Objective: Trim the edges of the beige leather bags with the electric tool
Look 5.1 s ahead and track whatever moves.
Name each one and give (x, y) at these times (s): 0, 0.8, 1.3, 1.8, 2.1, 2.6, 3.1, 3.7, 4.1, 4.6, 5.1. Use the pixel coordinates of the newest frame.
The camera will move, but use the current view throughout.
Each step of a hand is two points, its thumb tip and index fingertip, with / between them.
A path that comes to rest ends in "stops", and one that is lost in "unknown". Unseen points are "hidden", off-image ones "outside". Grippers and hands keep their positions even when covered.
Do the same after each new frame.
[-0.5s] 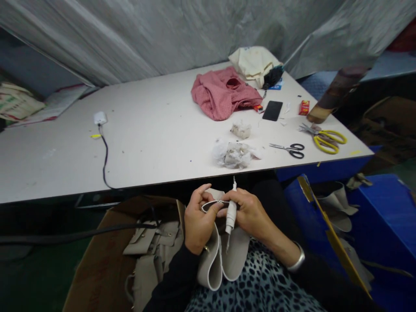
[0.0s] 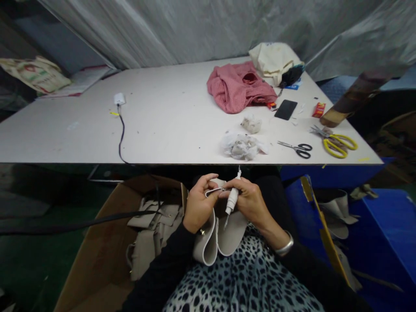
white pen-shaped electric tool: (233, 198) (231, 180) (237, 182) (269, 184) (272, 191) (231, 207) (239, 202) (239, 195) (280, 166) (270, 152) (265, 147)
beige leather bag: (220, 230) (207, 197) (206, 189) (184, 203) (135, 240) (197, 251) (201, 243) (200, 230) (212, 210) (218, 202) (220, 200)
left hand: (222, 192)/(218, 177) (221, 234)/(231, 222) (213, 210)/(213, 207) (92, 206)/(130, 195) (110, 140)/(139, 167) (202, 167)/(202, 187) (199, 171)/(209, 175) (227, 191)/(232, 183) (227, 176)/(225, 180) (231, 172)/(231, 176) (232, 170)/(232, 173)
right hand: (222, 191)/(222, 190) (228, 174)/(228, 177) (233, 175)/(232, 179) (249, 173)/(252, 183) (250, 177)/(252, 178) (210, 204)/(221, 192) (220, 193)/(223, 192) (225, 185)/(227, 186) (261, 153)/(254, 151) (253, 146)/(253, 148) (248, 143)/(250, 147)

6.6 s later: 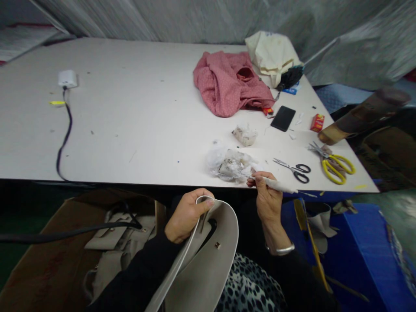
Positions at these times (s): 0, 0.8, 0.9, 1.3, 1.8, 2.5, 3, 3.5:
white pen-shaped electric tool: (278, 185) (276, 181) (275, 181) (269, 195) (259, 196) (266, 238) (228, 238) (222, 253)
beige leather bag: (200, 258) (199, 260) (198, 260) (198, 264) (197, 268) (196, 272) (190, 307) outside
left hand: (219, 201)/(213, 204) (217, 200)/(212, 202) (218, 200)/(213, 202) (218, 203)/(213, 204) (218, 204)/(212, 204) (217, 206)/(211, 207) (211, 227)/(213, 228) (208, 253)/(209, 231)
right hand: (259, 174)/(254, 177) (260, 171)/(256, 173) (259, 171)/(255, 172) (243, 189)/(238, 195) (231, 196)/(230, 200) (241, 215)/(231, 208) (205, 237)/(215, 231) (201, 246)/(208, 243)

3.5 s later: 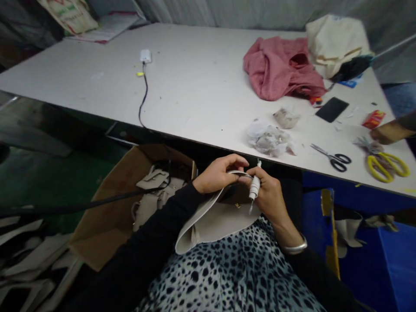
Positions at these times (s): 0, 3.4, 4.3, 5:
white pen-shaped electric tool: (255, 186) (258, 185) (276, 187) (273, 181)
beige leather bag: (218, 217) hidden (353, 251) (353, 251)
beige leather bag: (145, 211) (166, 205) (237, 224) (230, 213)
left hand: (247, 180)/(249, 168) (164, 163)/(175, 165) (244, 163)/(259, 174) (247, 168)/(261, 163)
right hand: (241, 177)/(244, 180) (234, 169)/(237, 161) (268, 168)/(274, 170) (258, 164)/(257, 164)

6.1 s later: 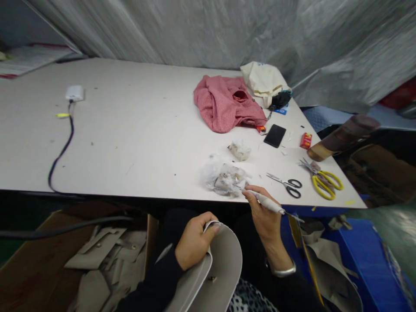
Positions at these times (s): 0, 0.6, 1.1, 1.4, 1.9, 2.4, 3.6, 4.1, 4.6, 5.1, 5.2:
white pen-shaped electric tool: (268, 204) (256, 193) (260, 188) (264, 206) (263, 210) (271, 207) (262, 193) (254, 199) (253, 227) (260, 239) (252, 237)
beige leather bag: (211, 273) (210, 259) (205, 271) (205, 275) (208, 282) (210, 268) (204, 269) (206, 271) (203, 273) (206, 283) (206, 285)
left hand: (219, 226)/(218, 231) (220, 221)/(218, 222) (220, 223)/(217, 224) (224, 226)/(219, 228) (228, 231)/(224, 233) (223, 222)/(217, 225) (213, 213)/(208, 215) (218, 216)/(213, 218) (217, 215)/(211, 217) (218, 220)/(213, 221) (219, 223)/(213, 223)
right hand: (246, 191)/(246, 190) (236, 183)/(236, 184) (241, 182)/(239, 185) (242, 202)/(237, 211) (240, 210)/(237, 221) (252, 197)/(245, 200) (242, 183)/(239, 186) (232, 199)/(229, 208) (223, 222)/(223, 225) (242, 217)/(234, 211) (238, 219)/(232, 217)

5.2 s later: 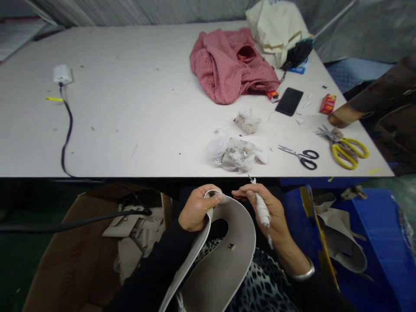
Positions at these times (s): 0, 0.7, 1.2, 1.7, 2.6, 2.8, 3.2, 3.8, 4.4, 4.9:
white pen-shaped electric tool: (262, 209) (280, 226) (240, 247) (217, 241) (229, 222) (230, 226) (230, 225) (229, 226) (221, 286) (221, 232)
beige leather bag: (218, 251) (194, 260) (180, 238) (182, 235) (180, 222) (180, 220) (181, 223) (179, 226) outside (160, 291)
left hand: (227, 197)/(221, 198) (164, 184)/(157, 181) (138, 224)/(135, 224) (144, 226)/(141, 228) (146, 227)/(142, 233) (146, 228)/(143, 233) (149, 234)/(148, 235) (139, 242)/(146, 242) (91, 292)/(121, 237) (203, 228)/(209, 218)
right hand: (247, 193)/(241, 191) (259, 205)/(259, 203) (223, 237)/(222, 225) (220, 234)/(214, 230) (214, 219)/(225, 215) (212, 221)/(224, 218) (213, 221)/(224, 218) (212, 220)/(223, 217) (178, 270)/(201, 260) (200, 221)/(213, 221)

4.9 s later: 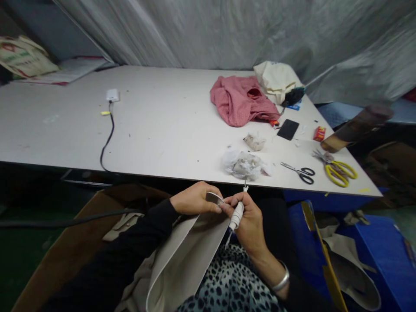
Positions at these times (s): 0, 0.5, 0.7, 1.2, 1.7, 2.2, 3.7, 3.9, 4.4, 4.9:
white pen-shaped electric tool: (237, 215) (286, 191) (285, 188) (277, 178) (267, 173) (279, 192) (280, 178) (270, 174) (271, 177) (262, 186)
beige leather bag: (187, 256) (174, 229) (208, 238) (218, 225) (217, 230) (215, 236) (213, 222) (208, 227) (205, 236) (206, 238)
left hand: (222, 212)/(226, 206) (205, 182)/(200, 187) (228, 218)/(225, 214) (233, 208)/(230, 210) (239, 202)/(235, 204) (240, 206)/(236, 206) (230, 195)/(223, 199) (228, 194)/(222, 198) (231, 197)/(224, 199) (233, 199)/(226, 202)
right hand: (220, 204)/(229, 208) (271, 177)/(260, 175) (266, 173)/(262, 174) (259, 168)/(258, 170) (251, 165)/(252, 167) (257, 187)/(253, 195) (262, 168)/(259, 170) (255, 165)/(253, 168) (253, 166)/(252, 169) (243, 186)/(242, 196)

